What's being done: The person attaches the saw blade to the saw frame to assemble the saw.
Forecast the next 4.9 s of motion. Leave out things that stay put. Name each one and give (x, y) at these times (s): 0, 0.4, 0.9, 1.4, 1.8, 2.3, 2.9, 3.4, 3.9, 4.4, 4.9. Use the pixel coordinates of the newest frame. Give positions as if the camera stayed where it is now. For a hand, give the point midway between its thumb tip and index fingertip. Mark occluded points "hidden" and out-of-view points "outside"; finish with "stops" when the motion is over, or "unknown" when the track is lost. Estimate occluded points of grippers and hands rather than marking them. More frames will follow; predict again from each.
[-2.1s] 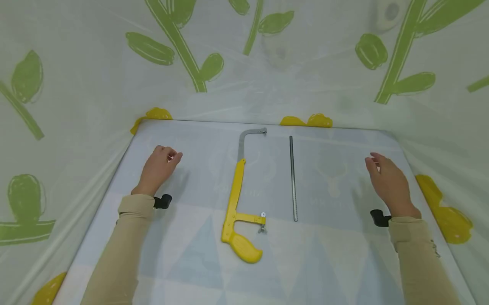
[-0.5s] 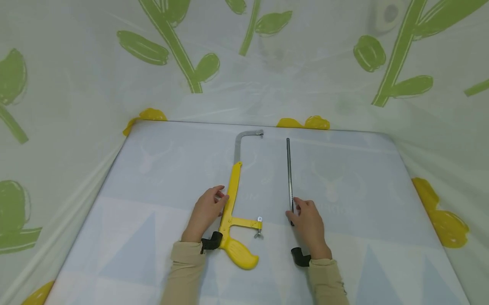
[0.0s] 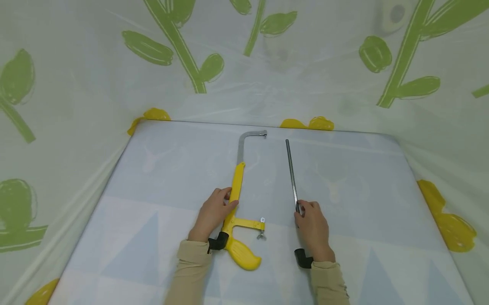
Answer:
thin metal saw blade: (293, 177) (286, 178) (279, 183) (285, 185) (285, 190) (286, 189) (277, 181) (269, 177) (269, 178) (266, 174) (264, 173)
right hand: (296, 209) (297, 211) (298, 213) (296, 215) (291, 214) (288, 212) (278, 203) (271, 199) (270, 199) (266, 197) (262, 195)

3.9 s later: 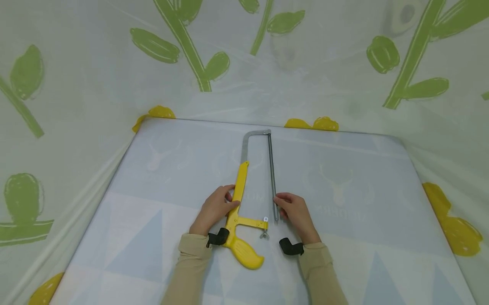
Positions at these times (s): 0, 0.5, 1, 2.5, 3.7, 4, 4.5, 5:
right hand: (273, 198) (269, 196) (266, 194) (267, 197) (270, 223) (265, 236) stops

